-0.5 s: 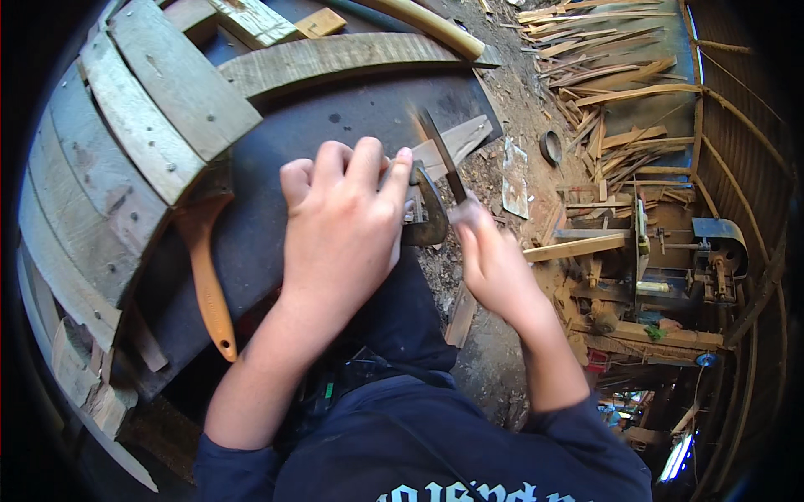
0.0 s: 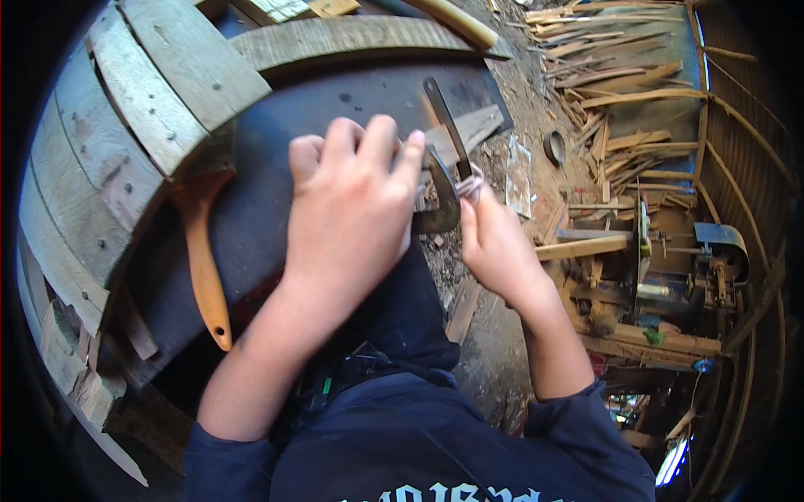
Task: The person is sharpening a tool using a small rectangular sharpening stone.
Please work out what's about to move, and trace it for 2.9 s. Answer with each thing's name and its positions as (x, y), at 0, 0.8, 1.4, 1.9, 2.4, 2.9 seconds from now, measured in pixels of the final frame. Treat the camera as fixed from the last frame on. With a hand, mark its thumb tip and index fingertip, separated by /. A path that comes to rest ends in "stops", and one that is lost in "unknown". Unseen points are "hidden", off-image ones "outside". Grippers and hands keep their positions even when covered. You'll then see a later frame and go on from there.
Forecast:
hacksaw blade with cloth-wrapped handle: (450, 132) (466, 181) (438, 123) (431, 108) (441, 126) (458, 175)
right hand: (472, 212)/(465, 202) (482, 242)/(473, 235) (461, 204)/(455, 200) (464, 201)/(456, 192) (462, 189)/(453, 180) (474, 223)/(466, 216)

